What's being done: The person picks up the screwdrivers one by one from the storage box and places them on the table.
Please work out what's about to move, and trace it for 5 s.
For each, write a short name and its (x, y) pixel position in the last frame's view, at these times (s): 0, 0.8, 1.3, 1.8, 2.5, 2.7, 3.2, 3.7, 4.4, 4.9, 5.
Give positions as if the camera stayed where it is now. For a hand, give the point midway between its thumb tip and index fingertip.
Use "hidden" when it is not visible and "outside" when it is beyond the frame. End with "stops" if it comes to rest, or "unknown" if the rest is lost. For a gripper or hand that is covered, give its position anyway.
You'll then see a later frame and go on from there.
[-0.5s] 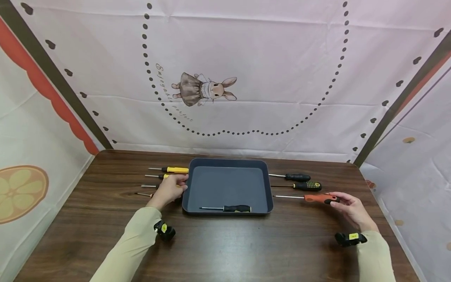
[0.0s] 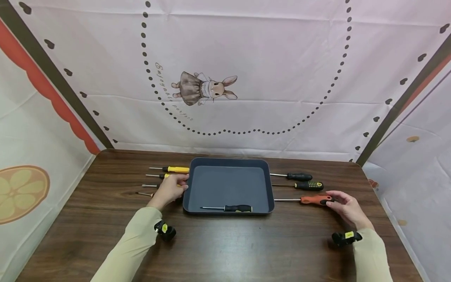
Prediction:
right hand: (313, 197) (313, 196) (313, 196) (321, 188) (289, 175) (270, 180) (239, 197) (232, 204) stops

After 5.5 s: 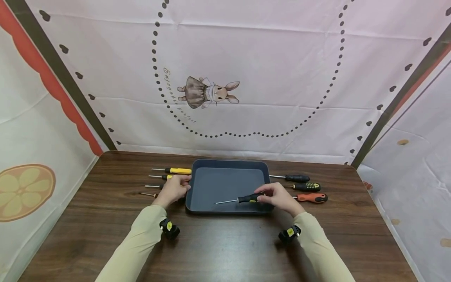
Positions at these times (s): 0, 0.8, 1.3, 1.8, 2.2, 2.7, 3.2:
short black screwdriver with yellow mark: (242, 199) (290, 191) (307, 197) (305, 203) (302, 207) stops
right hand: (247, 195) (294, 188) (310, 194) (308, 201) (306, 204) (303, 207) (301, 206)

